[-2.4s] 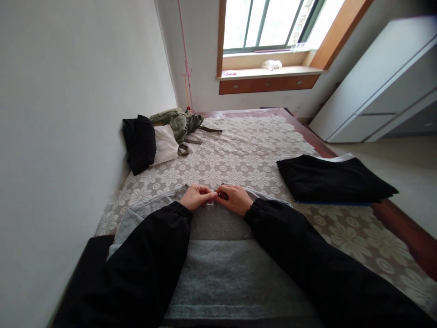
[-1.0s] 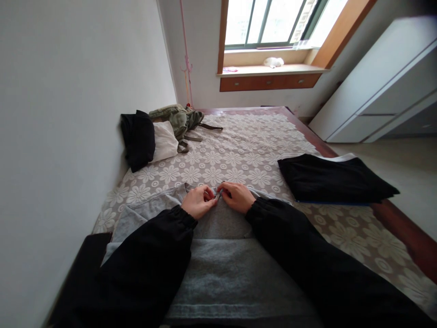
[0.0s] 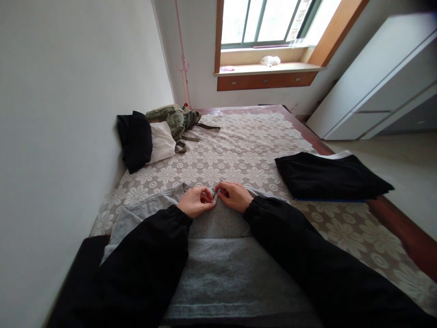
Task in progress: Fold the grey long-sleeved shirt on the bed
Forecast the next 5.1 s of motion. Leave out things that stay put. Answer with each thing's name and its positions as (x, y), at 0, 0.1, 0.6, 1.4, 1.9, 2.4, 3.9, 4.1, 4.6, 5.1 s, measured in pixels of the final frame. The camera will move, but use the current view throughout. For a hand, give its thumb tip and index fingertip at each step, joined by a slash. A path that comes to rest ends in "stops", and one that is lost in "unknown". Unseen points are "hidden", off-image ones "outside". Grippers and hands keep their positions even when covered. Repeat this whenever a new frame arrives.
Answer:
left hand: (217, 207)/(212, 203) (217, 207)/(212, 202) (216, 207)/(211, 202) (215, 208)/(212, 202) (212, 206)/(209, 202) (208, 202)/(205, 199) (210, 202)/(207, 201) (210, 203)/(207, 201) (205, 205)/(208, 198) (186, 185)/(180, 180)
right hand: (222, 195)/(216, 193) (222, 195)/(216, 193) (222, 195)/(216, 193) (222, 195)/(216, 193) (222, 195)/(216, 193) (219, 196)/(214, 193) (214, 200)/(212, 199) (216, 199)/(213, 195) (219, 190)/(218, 191) (221, 184)/(221, 188)

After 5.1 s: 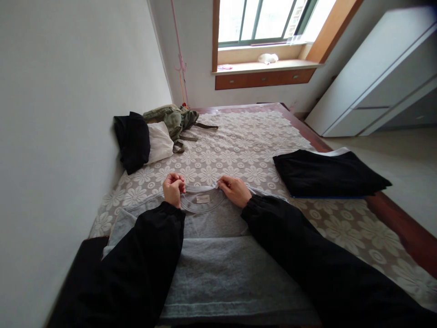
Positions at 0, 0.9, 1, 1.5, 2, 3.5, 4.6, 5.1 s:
grey long-sleeved shirt: (212, 242) (207, 253) (207, 253) (206, 254) (206, 260) (199, 257) (195, 244) (196, 239)
left hand: (183, 185)/(177, 180) (127, 251)/(132, 239) (118, 267)/(124, 252) outside/(152, 311) outside/(144, 320) (256, 326)/(268, 325) (301, 262)/(302, 268) (285, 271)/(292, 261)
right hand: (219, 183)/(219, 187) (288, 237)/(279, 226) (304, 254)/(295, 240) (289, 326)/(274, 304) (279, 279)/(276, 281) (315, 276)/(304, 262) (322, 279)/(309, 269) (313, 269)/(302, 257)

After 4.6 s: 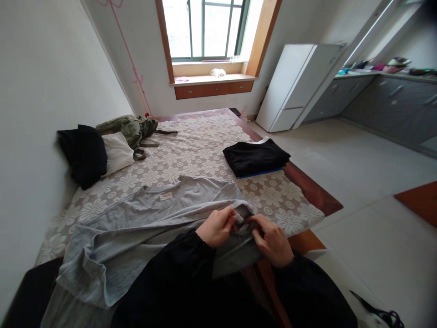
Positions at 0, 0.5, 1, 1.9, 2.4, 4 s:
grey long-sleeved shirt: (158, 232) (158, 228) (158, 226) (160, 225) (160, 227) (170, 242)
left hand: (237, 219)/(239, 224) (230, 231)/(234, 222) (229, 233)/(236, 222) (228, 236)/(236, 222) (228, 234)/(236, 221) (25, 318)/(38, 303)
right hand: (254, 228)/(246, 224) (247, 222)/(242, 217) (247, 222)/(239, 216) (248, 222)/(241, 215) (249, 222)/(242, 215) (270, 218)/(267, 211)

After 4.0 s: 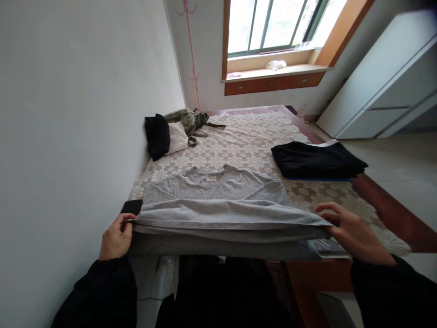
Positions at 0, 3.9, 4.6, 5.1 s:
left hand: (129, 223)/(134, 219) (137, 169)/(135, 170) (154, 174)/(151, 173) (154, 179)/(153, 173)
right hand: (322, 222)/(319, 215) (282, 158)/(283, 163) (274, 166)/(274, 163) (277, 178)/(273, 172)

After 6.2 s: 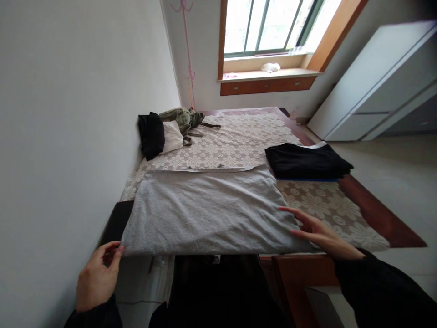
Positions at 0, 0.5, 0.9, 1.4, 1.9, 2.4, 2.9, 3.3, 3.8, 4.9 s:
right hand: (291, 231)/(279, 215) (293, 223)/(284, 214) (267, 182)/(258, 175) (262, 202)/(257, 190) (250, 211)/(251, 194) (245, 179)/(247, 168) (234, 193)/(234, 180) (180, 264)/(180, 232) (180, 257)/(177, 235) (245, 221)/(250, 200)

